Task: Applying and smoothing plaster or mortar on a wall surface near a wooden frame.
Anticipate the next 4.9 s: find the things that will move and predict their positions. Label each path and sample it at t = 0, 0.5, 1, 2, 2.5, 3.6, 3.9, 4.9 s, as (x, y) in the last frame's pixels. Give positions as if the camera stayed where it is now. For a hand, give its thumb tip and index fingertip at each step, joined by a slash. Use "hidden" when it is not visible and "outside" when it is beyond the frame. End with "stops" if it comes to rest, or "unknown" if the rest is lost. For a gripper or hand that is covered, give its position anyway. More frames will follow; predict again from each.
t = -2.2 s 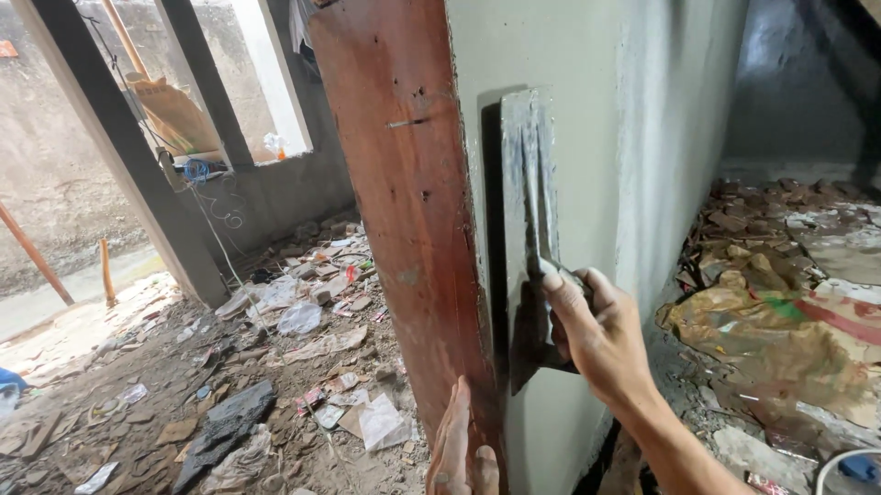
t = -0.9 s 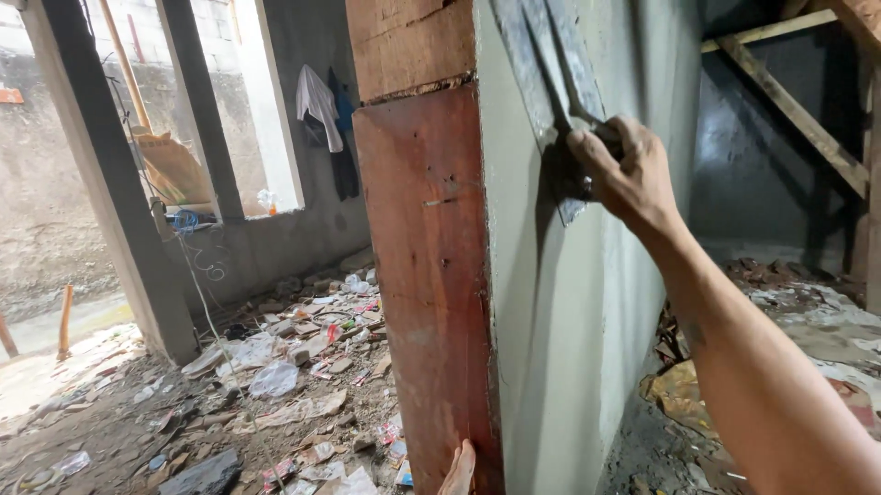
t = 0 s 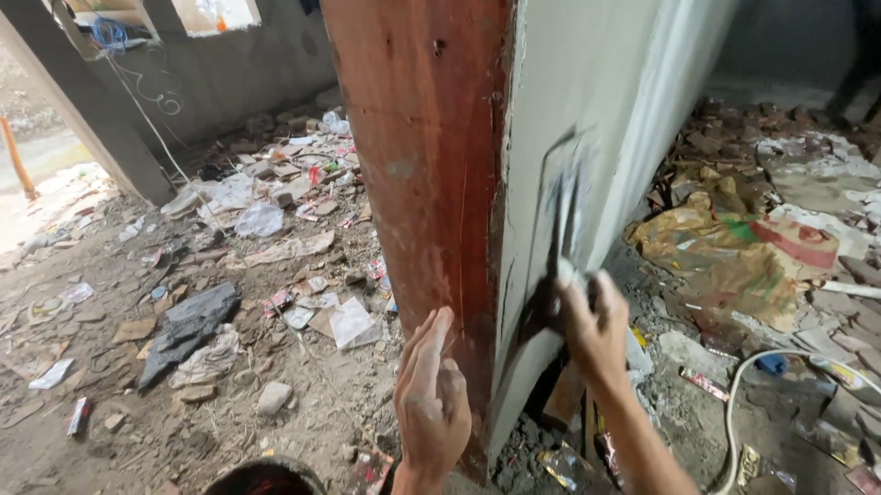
rectangular steel plastering trowel: (562, 234) (535, 315) (651, 143) (535, 380) (558, 200) (585, 317) (565, 392) (655, 329)
left hand: (445, 357)/(440, 310) (450, 358)/(436, 318) (446, 355)/(436, 315) (441, 359)/(433, 319) (441, 368)/(442, 326) (455, 362)/(441, 339) (453, 360)/(440, 337) (453, 366)/(455, 340)
right hand: (570, 279)/(566, 287) (551, 346)/(567, 347) (645, 173)/(645, 189) (545, 403)/(558, 404) (592, 237)/(620, 242) (579, 357)/(576, 365) (575, 405)/(559, 428) (626, 367)/(600, 370)

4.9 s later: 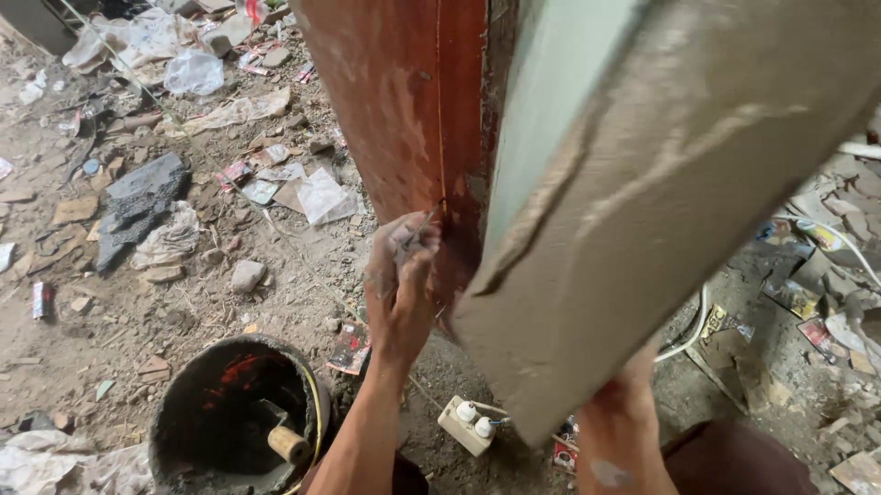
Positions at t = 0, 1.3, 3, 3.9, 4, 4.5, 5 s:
rectangular steel plastering trowel: (661, 206) outside hidden hidden hidden hidden (227, 315)
left hand: (420, 252)/(422, 221) (407, 255)/(405, 228) unknown
right hand: (619, 250)/(587, 253) outside unknown

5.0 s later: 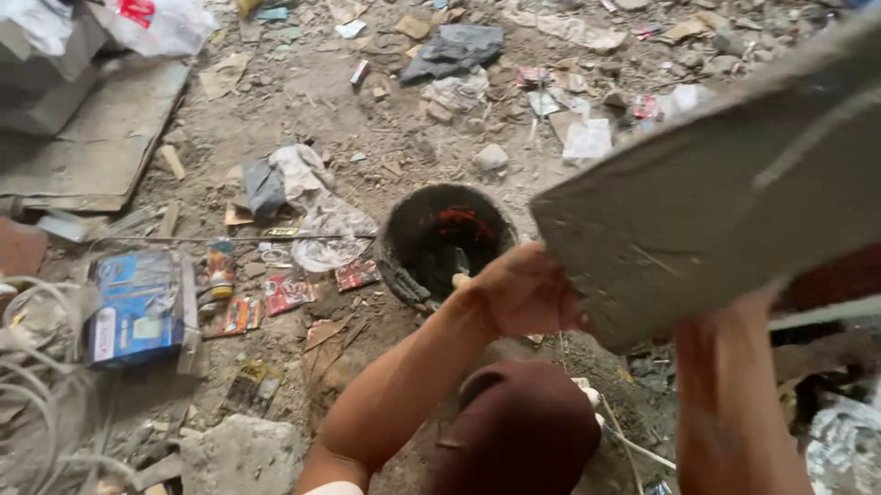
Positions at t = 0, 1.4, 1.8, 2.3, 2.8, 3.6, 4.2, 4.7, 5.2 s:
rectangular steel plastering trowel: (716, 186) (337, 312) (374, 341) (301, 177) (361, 206) (409, 207) (348, 215) (357, 217) (352, 240)
pointed trowel with wooden handle: (458, 272) hidden (457, 216) (583, 188) (543, 252) (580, 270) (548, 352) (575, 327) (490, 314)
black mortar bucket with yellow handle: (446, 247) (446, 247) (446, 247) (446, 247) (456, 269) (468, 271) (467, 269) (472, 259) (477, 258)
left hand: (569, 247)/(606, 259) (371, 322)/(376, 307) (401, 356)/(392, 340) (355, 201)/(347, 180) (373, 255)/(383, 242) (417, 248)/(426, 256) (388, 251)/(391, 238) (391, 257)/(393, 243) (385, 268)/(395, 257)
right hand: (559, 197)/(560, 184) (401, 256)/(406, 245) (484, 209)/(490, 205) (676, 238)/(643, 223) (603, 257)/(613, 258) (608, 306)/(616, 275) (584, 382)/(582, 381) (599, 350)/(601, 364) (518, 318)/(516, 345)

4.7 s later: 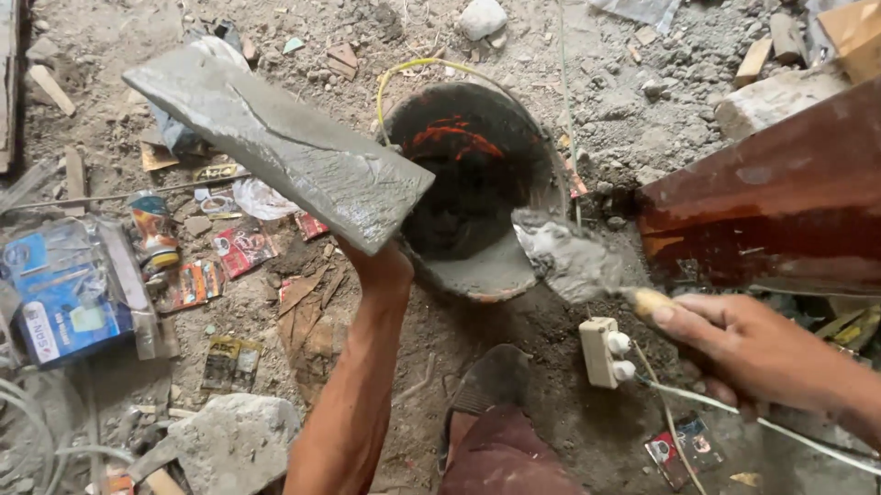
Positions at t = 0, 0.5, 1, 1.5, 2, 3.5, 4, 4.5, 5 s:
rectangular steel plastering trowel: (286, 140) (287, 176) (279, 172) (270, 215) (263, 210) (280, 93) (287, 92) (332, 59) (342, 64)
pointed trowel with wooden handle: (617, 285) (501, 279) (589, 196) (508, 314) (488, 302) (444, 208) (584, 153) (517, 184) (597, 164)
black mortar bucket with yellow handle: (468, 190) (475, 186) (481, 215) (478, 219) (478, 212) (484, 189) (481, 198) (500, 184) (515, 185)
left hand: (349, 201)/(350, 175) (343, 215)/(357, 194) (327, 228)/(353, 210) (332, 236)/(351, 217) (330, 240)/(340, 226) (354, 166)/(360, 147) (372, 202)/(380, 186) (381, 209)/(393, 195) (390, 147)/(408, 138)
right hand: (654, 322)/(651, 333) (545, 292)/(540, 327) (616, 239)/(631, 223) (532, 322)/(555, 357) (509, 301)/(502, 332) (491, 250)/(475, 209) (587, 205)/(598, 191) (574, 223)/(553, 185) (605, 201)/(626, 200)

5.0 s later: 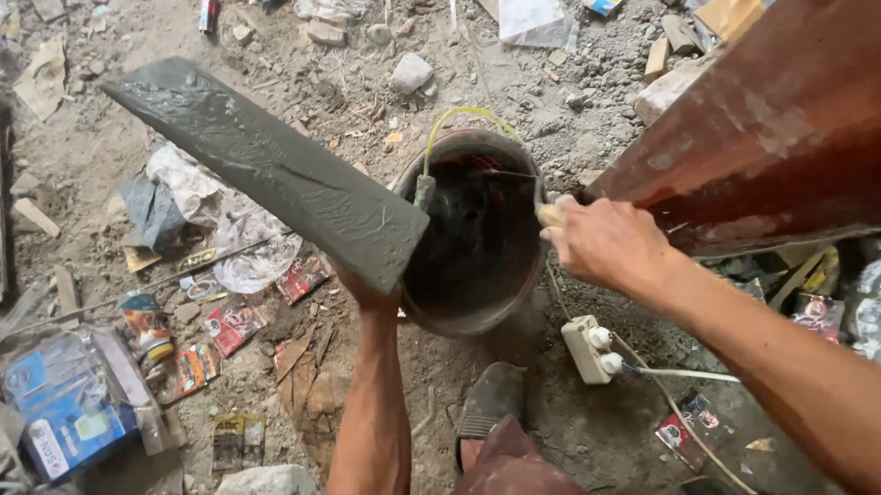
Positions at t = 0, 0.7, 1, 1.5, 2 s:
rectangular steel plastering trowel: (273, 172) (268, 199) (263, 182) (281, 199) (271, 187)
pointed trowel with wooden handle: (534, 195) (501, 229) (461, 310) (497, 264) (482, 305)
black mortar bucket with yellow handle: (465, 231) (451, 260) (456, 255) (461, 268) (459, 260)
left hand: (336, 231)/(354, 216) (319, 248)/(334, 221) (317, 246)/(340, 228) (332, 266)/(354, 245) (316, 252)/(335, 228)
right hand: (549, 228)/(572, 220) (511, 255)/(530, 241) (497, 336)/(478, 298) (506, 275)/(521, 287) (521, 327)/(515, 303)

